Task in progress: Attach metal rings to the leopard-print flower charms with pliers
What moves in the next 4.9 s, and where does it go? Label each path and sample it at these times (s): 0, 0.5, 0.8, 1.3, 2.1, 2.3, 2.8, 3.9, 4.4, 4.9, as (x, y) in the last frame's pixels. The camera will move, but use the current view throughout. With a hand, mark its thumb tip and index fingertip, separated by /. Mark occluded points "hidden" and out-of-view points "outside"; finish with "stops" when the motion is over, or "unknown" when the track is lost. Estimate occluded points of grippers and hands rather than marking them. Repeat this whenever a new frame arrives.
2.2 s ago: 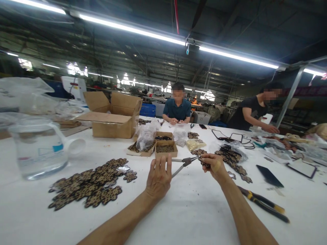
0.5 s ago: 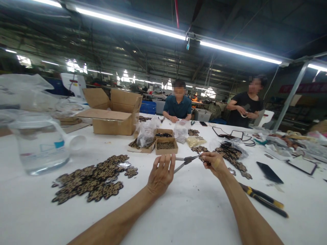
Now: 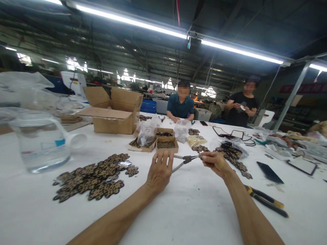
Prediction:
grey-handled pliers: (181, 161) (180, 160) (179, 164) (179, 166) (179, 167) (180, 167) (182, 165) (176, 176) stops
leopard-print flower charm: (205, 157) (207, 157) (206, 157) (206, 160) (202, 160) (203, 159) (204, 157) (205, 151) (203, 151) (198, 156)
left hand: (167, 165)/(174, 153) (163, 170)/(172, 152) (161, 174)/(172, 158) (161, 177)/(171, 165) (160, 177)/(173, 161) (161, 177)/(173, 162) (162, 177)/(181, 162) (175, 171)/(171, 164) (197, 159)/(196, 161) (192, 161)/(193, 165)
right hand: (204, 158)/(203, 154) (205, 158)/(203, 156) (204, 160)/(204, 159) (204, 162)/(202, 162) (203, 162)/(202, 160) (203, 162)/(202, 159) (205, 160)/(205, 151) (203, 154)/(204, 150) (200, 155)/(202, 151) (196, 156)/(198, 155)

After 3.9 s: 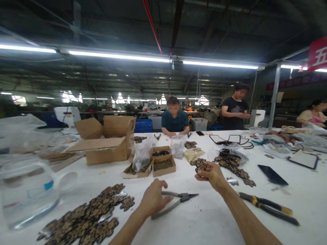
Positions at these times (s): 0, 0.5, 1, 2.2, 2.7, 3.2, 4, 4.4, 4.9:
leopard-print flower charm: (201, 165) (199, 166) (196, 173) (197, 175) (195, 181) (194, 186) (192, 184) stops
left hand: (174, 194)/(170, 186) (195, 176)/(194, 178) (190, 179)/(192, 183) (188, 181)/(191, 185) (188, 180)/(190, 182) (190, 182)/(193, 183) (197, 187)/(195, 178) (192, 183)/(195, 183) (192, 183)/(195, 184)
right hand: (200, 170)/(201, 165) (196, 171)/(198, 166) (193, 173)/(196, 171) (191, 175)/(195, 170) (194, 178)/(194, 178) (194, 183)/(196, 184) (195, 179)/(198, 183) (196, 180)/(197, 185) (197, 181)/(201, 184)

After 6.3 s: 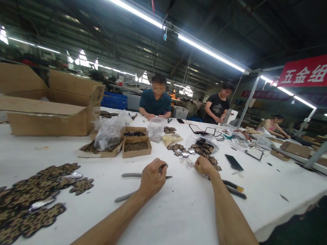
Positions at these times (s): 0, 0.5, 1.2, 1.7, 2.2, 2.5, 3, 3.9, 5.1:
leopard-print flower charm: (162, 168) (162, 172) (162, 171) (165, 172) (168, 172) (171, 176) (183, 171) (182, 175) (170, 176)
left hand: (165, 166)/(167, 168) (164, 171)/(166, 172) (164, 171)/(166, 173) (167, 172)/(170, 173) (171, 171)/(174, 172) (173, 175)/(177, 177) (184, 174)/(187, 173) (184, 176)/(186, 176) (171, 175)/(174, 178)
right hand: (197, 168)/(197, 169) (179, 163)/(180, 166) (169, 170)/(171, 171) (173, 170)/(174, 173) (193, 166)/(194, 170) (181, 173)/(182, 178) (188, 173)/(190, 177) (188, 175)/(188, 179) (181, 188)/(183, 197)

